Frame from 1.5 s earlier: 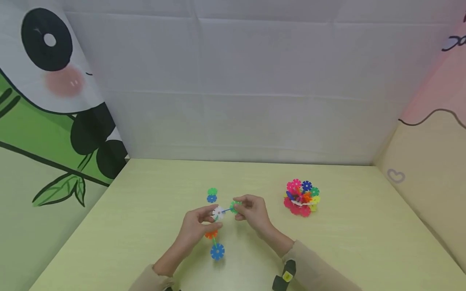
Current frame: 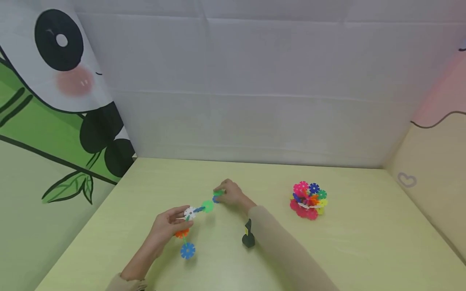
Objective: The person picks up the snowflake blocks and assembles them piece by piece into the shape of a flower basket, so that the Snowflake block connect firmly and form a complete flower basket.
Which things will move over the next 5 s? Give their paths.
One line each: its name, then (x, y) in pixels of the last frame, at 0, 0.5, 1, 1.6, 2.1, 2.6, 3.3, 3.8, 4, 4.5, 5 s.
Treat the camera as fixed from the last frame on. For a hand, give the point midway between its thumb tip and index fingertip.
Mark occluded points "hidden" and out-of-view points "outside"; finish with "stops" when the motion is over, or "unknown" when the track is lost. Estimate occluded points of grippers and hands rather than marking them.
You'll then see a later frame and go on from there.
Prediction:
arched chain of snowflake blocks: (189, 219) (189, 220) (195, 219) (214, 214) (220, 212) (226, 208) (228, 209) (232, 220) stops
green snowflake block: (219, 193) (227, 199) (243, 206) (255, 210) (258, 207) (259, 203) (258, 202) (259, 206) stops
blue snowflake block: (216, 199) (225, 204) (242, 211) (256, 218) stops
left hand: (185, 214) (185, 215) (191, 215) (209, 208) (216, 207) (221, 203) (228, 201) (239, 204) stops
right hand: (208, 194) (217, 201) (234, 207) (247, 209) (249, 206) (249, 202) (247, 203) (248, 206) stops

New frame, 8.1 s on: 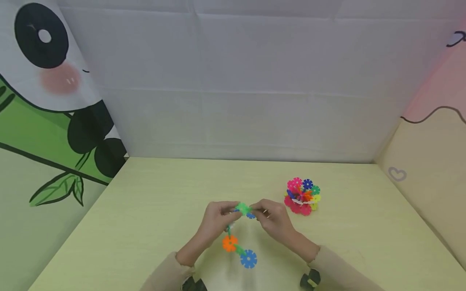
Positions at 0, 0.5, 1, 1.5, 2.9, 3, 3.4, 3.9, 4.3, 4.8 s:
arched chain of snowflake blocks: (230, 227) (231, 226) (228, 224) (226, 227) (227, 221) (228, 221) (230, 222) (219, 214) (216, 214) (224, 211)
green snowflake block: (248, 210) (253, 204) (256, 203) (253, 207) (249, 204) (249, 204) (251, 206) (241, 198) (239, 198) (246, 196)
blue snowflake block: (251, 214) (251, 214) (251, 214) (251, 214) (251, 214) (251, 214) (251, 214) (251, 214) (254, 214) (263, 203)
left hand: (236, 208) (237, 208) (235, 204) (235, 207) (236, 202) (237, 203) (239, 204) (225, 197) (223, 197) (231, 196)
right hand: (243, 211) (247, 204) (250, 204) (246, 209) (245, 206) (245, 206) (245, 206) (245, 209) (248, 213) (252, 201)

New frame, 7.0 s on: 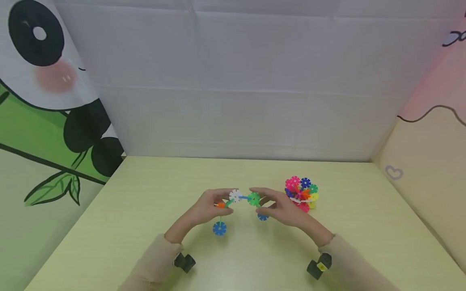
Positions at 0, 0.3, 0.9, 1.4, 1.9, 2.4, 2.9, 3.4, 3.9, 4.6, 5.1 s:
arched chain of snowflake blocks: (236, 198) (242, 193) (245, 189) (246, 189) (242, 190) (238, 187) (235, 165) (244, 161) (251, 172) (257, 179) (260, 181)
green snowflake block: (259, 206) (262, 207) (264, 203) (264, 203) (260, 204) (256, 200) (255, 177) (264, 174) (269, 186) (277, 189) (280, 192)
blue snowflake block: (263, 215) (264, 215) (266, 211) (268, 211) (262, 212) (259, 208) (258, 185) (267, 181) (271, 196) (278, 198) (282, 201)
multicolored snowflake block basket base: (301, 195) (301, 195) (301, 195) (301, 195) (299, 196) (295, 197) (273, 205) (259, 211) (257, 218) stops
left hand: (230, 200) (227, 197) (227, 198) (227, 199) (223, 200) (219, 197) (217, 176) (225, 173) (231, 180) (229, 198) (232, 196)
right hand: (247, 198) (251, 201) (261, 194) (295, 182) (294, 188) (291, 190) (269, 197) (255, 203) (268, 196) (275, 198) (279, 201)

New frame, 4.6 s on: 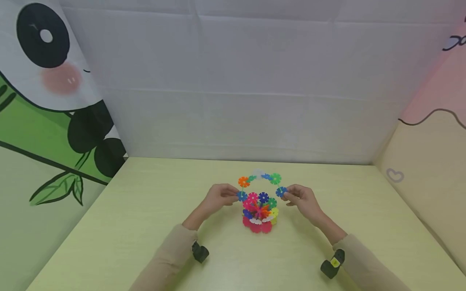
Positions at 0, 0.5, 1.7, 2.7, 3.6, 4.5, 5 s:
arched chain of snowflake blocks: (259, 175) (262, 178) (266, 191) (267, 190) (264, 190) stops
green snowflake block: (279, 185) (282, 188) (284, 207) (283, 206) (280, 201) (278, 190) (280, 191)
blue snowflake block: (281, 192) (284, 195) (285, 213) (283, 210) (281, 206) (279, 195) (280, 195)
right hand: (277, 194) (281, 197) (280, 216) (278, 214) (275, 208) (273, 196) (266, 211)

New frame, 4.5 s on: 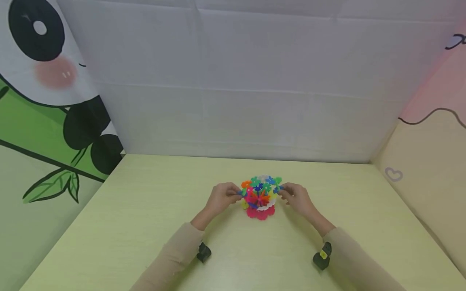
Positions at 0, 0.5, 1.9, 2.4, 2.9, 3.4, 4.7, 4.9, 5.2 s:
arched chain of snowflake blocks: (262, 180) (264, 182) (264, 163) (261, 161) (264, 165) (263, 176) (254, 167) (252, 162) (251, 160)
green snowflake block: (277, 185) (280, 186) (278, 170) (275, 169) (280, 173) (279, 185) (269, 183) (266, 180) (264, 177)
blue snowflake block: (278, 190) (280, 190) (280, 176) (278, 174) (282, 178) (280, 191) (270, 190) (268, 189) (265, 186)
left hand: (235, 195) (236, 195) (244, 191) (246, 189) (246, 192) (235, 191) (254, 197) (254, 195) (252, 191)
right hand: (272, 191) (266, 206) (252, 196) (253, 192) (253, 198) (276, 190) (265, 189) (262, 186) (259, 181)

